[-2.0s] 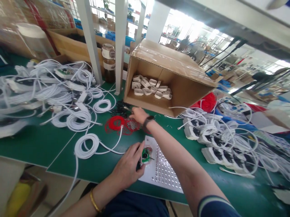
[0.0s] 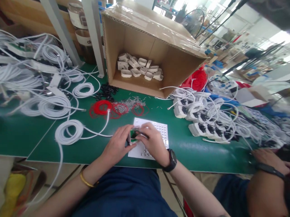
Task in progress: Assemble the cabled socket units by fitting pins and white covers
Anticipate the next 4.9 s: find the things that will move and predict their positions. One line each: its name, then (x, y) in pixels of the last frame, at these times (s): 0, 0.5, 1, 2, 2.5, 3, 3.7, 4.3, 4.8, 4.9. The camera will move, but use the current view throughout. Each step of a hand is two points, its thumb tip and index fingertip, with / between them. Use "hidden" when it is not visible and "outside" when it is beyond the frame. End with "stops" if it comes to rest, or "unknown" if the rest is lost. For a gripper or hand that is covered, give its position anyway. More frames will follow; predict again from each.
white socket unit with coiled cable: (133, 136) (134, 146) (135, 146) (135, 146) (135, 146) (132, 140) stops
metal tweezers: (141, 134) (167, 152) (164, 159) (166, 158) (166, 161) (161, 144) (157, 139) stops
left hand: (135, 143)/(135, 127) (133, 154)/(136, 136) (133, 155)/(137, 136) (134, 155)/(137, 136) (134, 157)/(137, 136) (135, 149)/(131, 129) (134, 149)/(130, 130) (134, 149)/(129, 130) stops
right hand: (141, 133)/(139, 134) (163, 149)/(160, 151) (155, 153)/(155, 155) (156, 154)/(153, 158) (155, 154)/(154, 156) (159, 144)/(158, 144) (149, 137)/(150, 138) (147, 138)/(148, 140) stops

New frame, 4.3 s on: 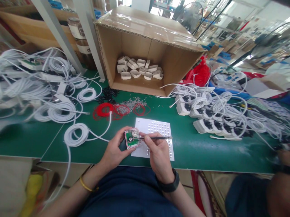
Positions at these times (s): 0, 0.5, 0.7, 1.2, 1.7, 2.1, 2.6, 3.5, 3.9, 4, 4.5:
white socket unit with coiled cable: (132, 139) (132, 138) (132, 139) (132, 138) (133, 140) (131, 138) (132, 136) (140, 137) (133, 132) stops
metal tweezers: (156, 138) (156, 138) (155, 138) (192, 99) (168, 111) (156, 118) hidden hidden (145, 133) (145, 134) (145, 131)
white plastic cover: hidden hidden hidden hidden hidden (165, 131) (153, 126) (141, 134) (136, 130) stops
left hand: (135, 147)/(130, 129) (135, 148)/(130, 129) (135, 148)/(128, 128) (131, 146)/(132, 139) (129, 144)/(128, 128) (130, 144)/(129, 131) (133, 144)/(128, 128) (140, 140)/(140, 124) (134, 139)/(129, 119) (130, 128)/(132, 120) (129, 122)/(133, 121)
right hand: (146, 136)/(147, 138) (146, 137)/(147, 138) (145, 136)/(147, 136) (180, 97)/(174, 92) (147, 80)/(147, 79) (152, 118)/(162, 124) (153, 132)/(154, 120) (141, 135)/(141, 123) (135, 137)/(134, 132) (132, 139)/(133, 133) (134, 135)/(134, 130)

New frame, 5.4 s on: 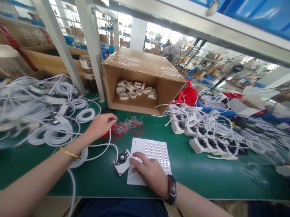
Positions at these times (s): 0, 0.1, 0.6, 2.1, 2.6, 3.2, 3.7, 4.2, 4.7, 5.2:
metal tweezers: (144, 122) (144, 120) (145, 111) (132, 142) (135, 145) (162, 124) (155, 135) (144, 152) (136, 157) (137, 166)
left hand: (116, 119)/(117, 120) (122, 116)/(121, 117) (134, 111)/(131, 110) (123, 174)/(117, 157) (121, 171)/(117, 155) (112, 159)/(109, 146) (160, 124)/(157, 121) (139, 136)/(138, 133) (121, 177)/(123, 177) (122, 174)/(118, 179)
right hand: (138, 161)/(132, 155) (146, 140)/(142, 139) (144, 115)/(145, 116) (128, 154)/(127, 153) (131, 152)/(128, 152) (160, 126)/(159, 124) (171, 131)/(169, 132) (141, 159)/(140, 158) (136, 159)/(133, 161) (136, 166)/(132, 166)

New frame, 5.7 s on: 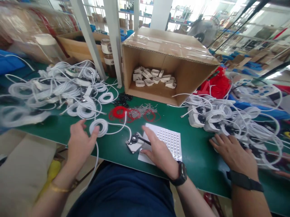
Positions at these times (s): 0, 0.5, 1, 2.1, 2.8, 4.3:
white socket unit with coiled cable: (135, 143) (135, 151) (201, 146) (216, 161) (255, 160) (214, 133)
white plastic cover: (135, 145) (134, 154) (197, 146) (198, 154) (233, 153) (212, 135)
right hand: (143, 150)/(141, 129) (136, 157)/(139, 141) (193, 151)/(205, 142) (194, 166)/(202, 151) (231, 159)/(239, 149) (251, 154)/(252, 144)

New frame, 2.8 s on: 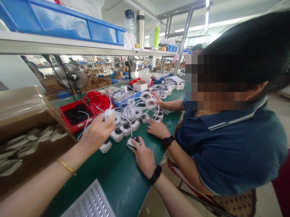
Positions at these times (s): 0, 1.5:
white socket unit with coiled cable: (134, 143) (108, 152)
white plastic cover: (132, 146) (110, 154)
left hand: (114, 127)/(114, 124) (114, 155)/(111, 141)
right hand: (135, 151)/(131, 140) (139, 133)/(136, 127)

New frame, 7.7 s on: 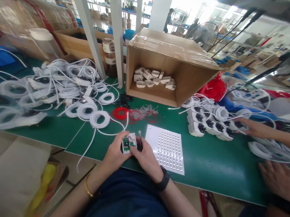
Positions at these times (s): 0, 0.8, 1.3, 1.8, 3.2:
metal tweezers: (140, 140) (171, 118) (162, 108) (157, 128) (137, 129)
white socket unit with coiled cable: (129, 143) (135, 145) (135, 146) (135, 143) (132, 146)
left hand: (131, 150)/(128, 134) (136, 152)/(136, 133) (135, 152)/(134, 131) (136, 152)/(131, 132) (135, 157)/(126, 133)
right hand: (131, 146)/(135, 137) (160, 121)/(159, 123) (163, 112)/(162, 112) (150, 130)/(151, 133) (136, 134)/(133, 135)

